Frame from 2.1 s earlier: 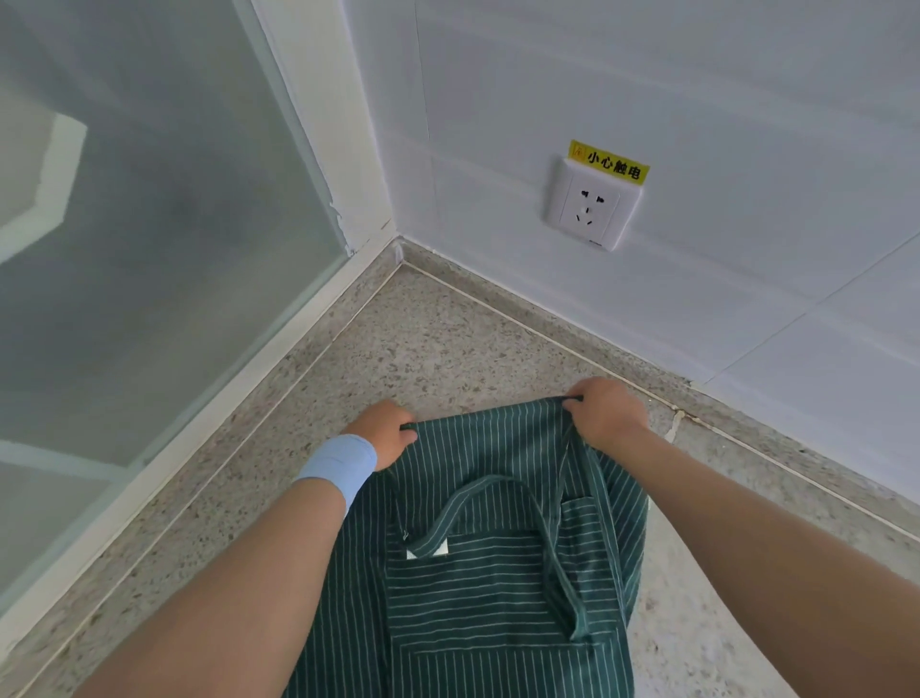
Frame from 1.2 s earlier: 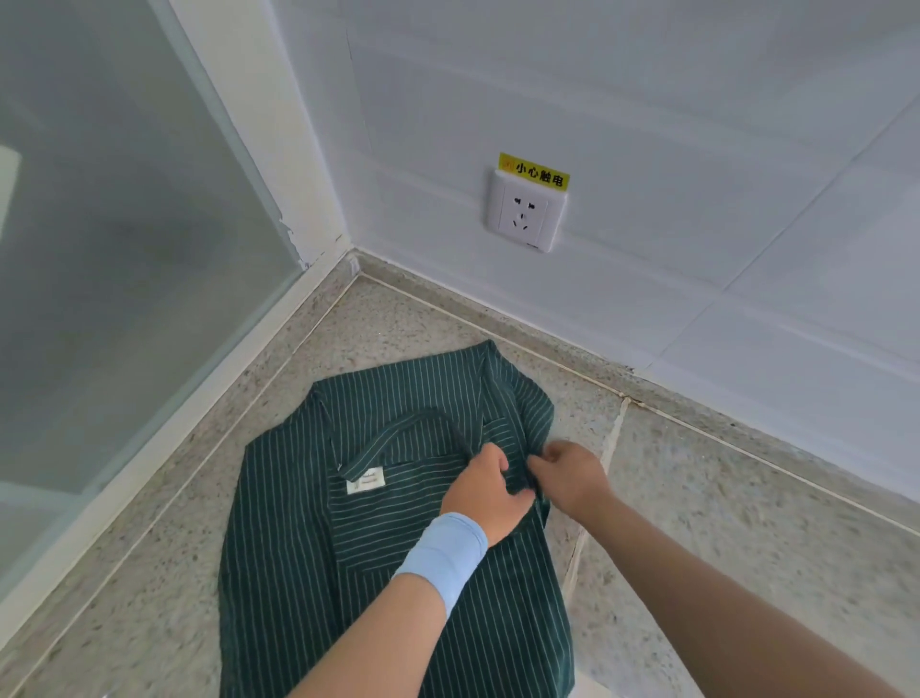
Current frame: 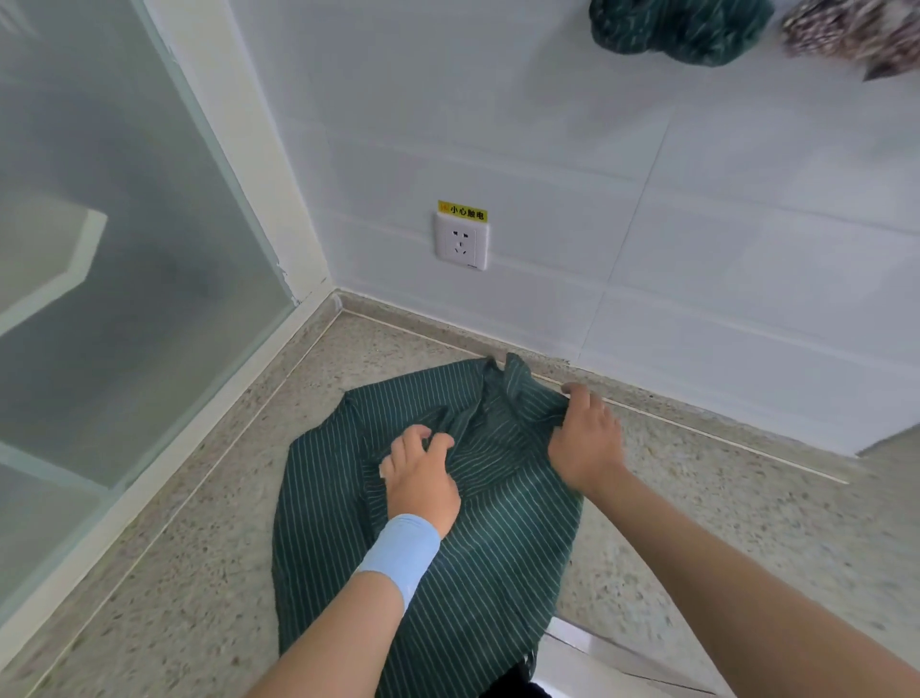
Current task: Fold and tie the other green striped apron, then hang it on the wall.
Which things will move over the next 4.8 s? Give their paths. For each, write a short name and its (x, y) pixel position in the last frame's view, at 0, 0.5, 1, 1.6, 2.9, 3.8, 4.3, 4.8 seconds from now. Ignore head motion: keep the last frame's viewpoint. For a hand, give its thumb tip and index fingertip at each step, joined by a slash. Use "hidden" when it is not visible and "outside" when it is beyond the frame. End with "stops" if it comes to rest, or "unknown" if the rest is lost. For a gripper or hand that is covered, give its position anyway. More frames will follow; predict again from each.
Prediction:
green striped apron: (424, 533) (464, 522) (455, 515) (447, 519) (449, 533) (442, 495) (446, 492) (464, 506)
left hand: (444, 471)/(451, 438) (445, 538)/(440, 502) (453, 573)/(447, 530) (380, 464)/(390, 446) (392, 506)/(392, 521) (338, 404)/(333, 388) (359, 420)/(350, 395) (293, 582)/(254, 582)
right hand: (562, 429)/(569, 388) (549, 544)/(539, 492) (503, 535)/(503, 500) (459, 433)/(457, 408) (469, 487)/(464, 491) (453, 400)/(450, 370) (442, 406)/(444, 371) (394, 604)/(381, 548)

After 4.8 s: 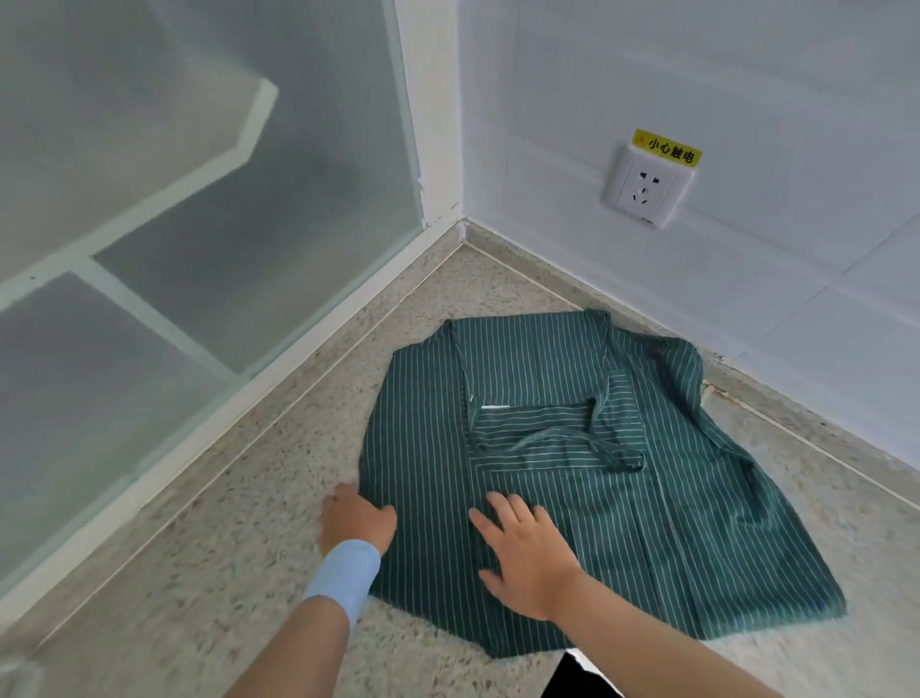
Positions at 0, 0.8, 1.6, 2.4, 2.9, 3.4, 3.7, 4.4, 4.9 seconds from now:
green striped apron: (561, 482) (603, 499) (612, 498) (599, 484) (583, 490) stops
left hand: (384, 509)/(347, 497) (482, 526)/(463, 445) (515, 458)/(506, 426) (496, 283)/(501, 279) (496, 396)/(479, 351) (466, 404)/(460, 386) (474, 430)/(443, 427) (427, 546)/(425, 485) (447, 663)/(484, 593)
right hand: (482, 564)/(474, 503) (497, 470)/(489, 477) (592, 473)/(575, 425) (550, 322)/(548, 341) (529, 377)/(521, 355) (535, 447)/(525, 418) (530, 451)/(521, 408) (528, 603)/(503, 530) (546, 629)/(535, 541)

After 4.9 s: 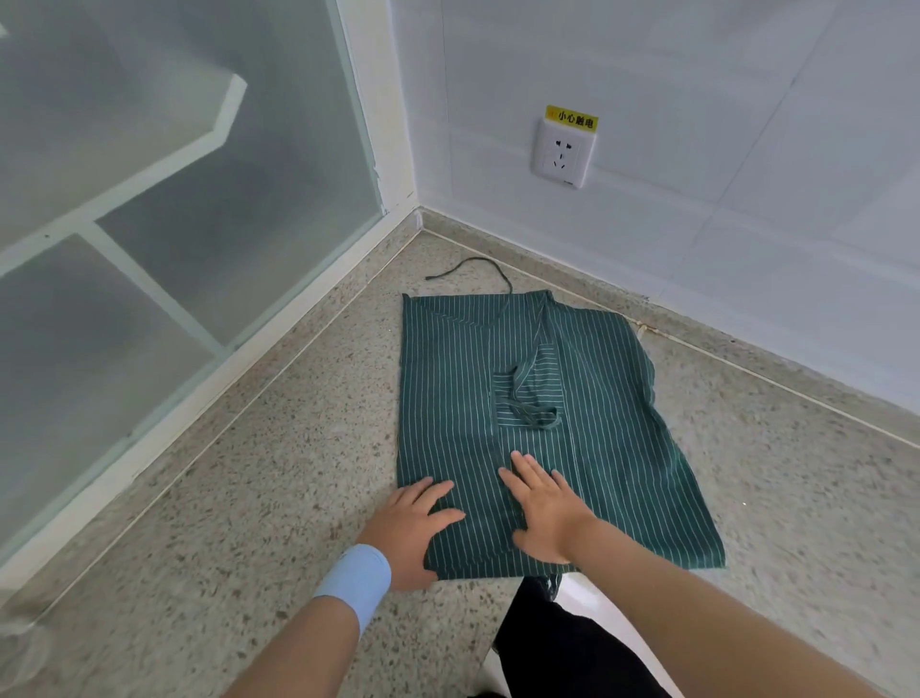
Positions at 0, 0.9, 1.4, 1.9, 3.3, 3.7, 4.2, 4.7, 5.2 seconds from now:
green striped apron: (539, 439) (539, 439) (515, 433) (492, 439) (464, 408) (464, 408) (471, 406) (480, 434) (481, 437)
left hand: (434, 569)/(462, 509) (502, 532)/(505, 497) (593, 485)/(591, 456) (556, 401)/(534, 399) (470, 293)/(491, 311) (361, 333)/(356, 336) (428, 397)/(438, 370) (436, 472)/(435, 485) (476, 565)/(490, 501)
right hand: (518, 529)/(503, 460) (598, 505)/(594, 469) (658, 504)/(679, 503) (531, 473)/(551, 466) (463, 307)/(466, 322) (453, 353)/(433, 359) (478, 368)/(484, 331) (487, 438)/(476, 399) (578, 526)/(519, 485)

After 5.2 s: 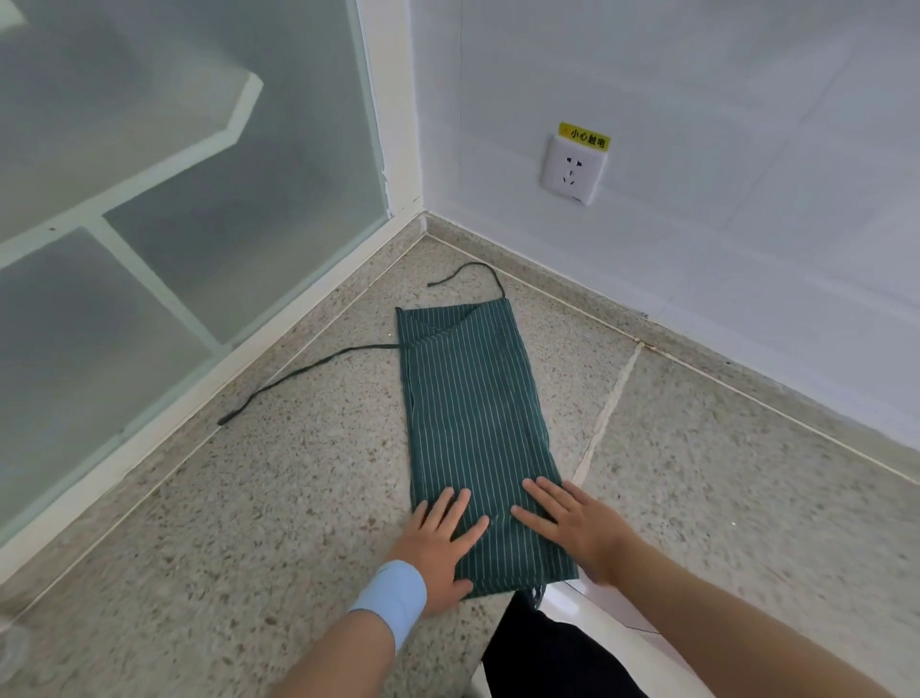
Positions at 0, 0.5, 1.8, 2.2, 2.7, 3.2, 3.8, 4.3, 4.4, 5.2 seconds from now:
green striped apron: (477, 446) (477, 446) (492, 438) (505, 432) (517, 450) (517, 450) (536, 437) (545, 421) stops
left hand: (470, 577)/(486, 513) (419, 594)/(477, 544) (463, 382)/(457, 358) (510, 429)/(506, 400) (501, 463)/(495, 426) (518, 505)/(507, 447) (503, 430)/(504, 418) (549, 407)/(550, 385) (560, 422)/(556, 389) (514, 450)/(533, 439)
right hand: (572, 541)/(516, 498) (575, 572)/(562, 558) (554, 365)/(569, 388) (557, 369)/(555, 368) (547, 426)/(531, 399) (552, 502)/(553, 457) (597, 418)/(595, 414) (589, 399)/(585, 389) (602, 409)/(593, 380) (583, 441)/(567, 408)

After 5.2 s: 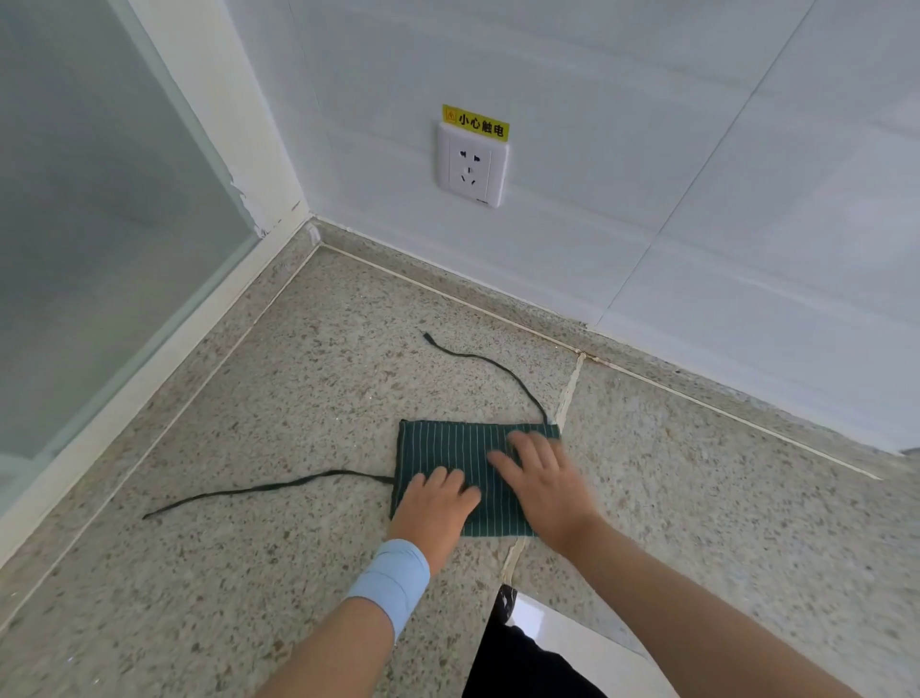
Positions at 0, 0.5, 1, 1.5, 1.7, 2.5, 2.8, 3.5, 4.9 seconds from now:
green striped apron: (477, 478) (481, 466) (480, 461) (476, 450) (475, 438) (477, 431) (477, 467) (494, 461) (448, 327)
left hand: (445, 519)/(467, 499) (442, 489)/(434, 472) (454, 474)/(466, 460) (445, 483)/(443, 462) (439, 431)/(433, 423) (469, 458)/(474, 416) (467, 482)/(480, 449) (495, 457)/(465, 406) (478, 409)/(425, 258)
right hand: (524, 492)/(503, 453) (521, 481)/(528, 484) (522, 491)/(507, 481) (517, 460)/(516, 452) (515, 424)/(518, 415) (511, 440)/(506, 420) (523, 431)/(502, 421) (507, 427)/(503, 421) (543, 346)/(538, 371)

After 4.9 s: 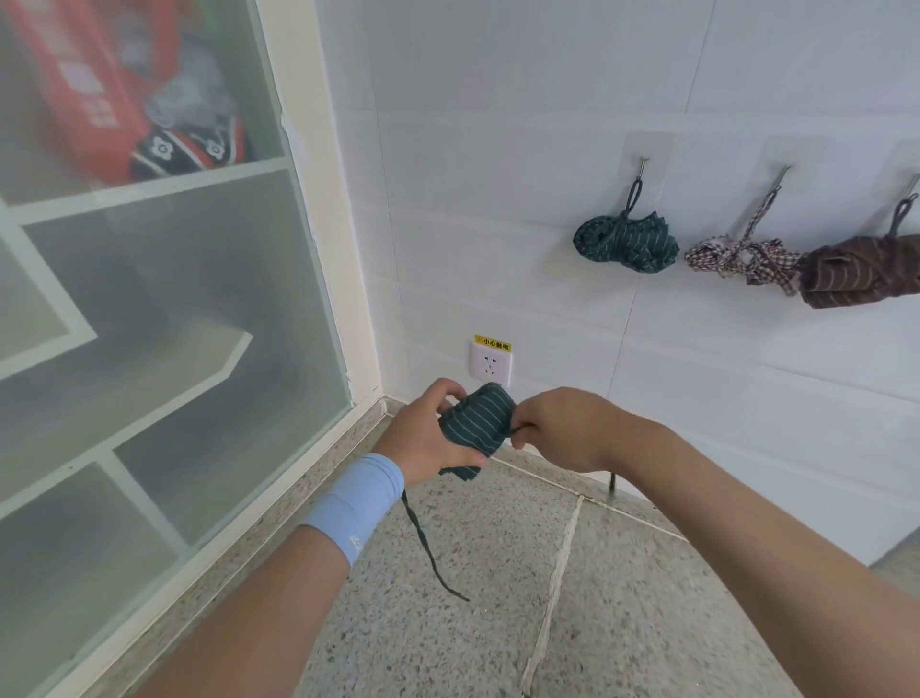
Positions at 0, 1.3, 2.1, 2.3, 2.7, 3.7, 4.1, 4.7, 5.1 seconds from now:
green striped apron: (477, 425) (462, 407) (454, 517) (428, 509) (422, 484) (456, 608) (476, 630) (478, 647) (480, 652)
left hand: (490, 460)/(468, 399) (438, 387)/(463, 393) (436, 488)/(428, 513) (412, 489)/(423, 505) (398, 472)/(417, 477) (439, 593)/(451, 594) (468, 591)/(465, 603) (482, 610)/(479, 614) (473, 605)/(479, 581)
right hand: (515, 431)/(516, 446) (424, 504)/(415, 478) (466, 465)/(478, 478) (456, 484)/(455, 490) (458, 510)/(458, 531) (449, 621)/(455, 574) (488, 589)/(507, 588) (488, 598)/(479, 603) (486, 613)/(485, 625)

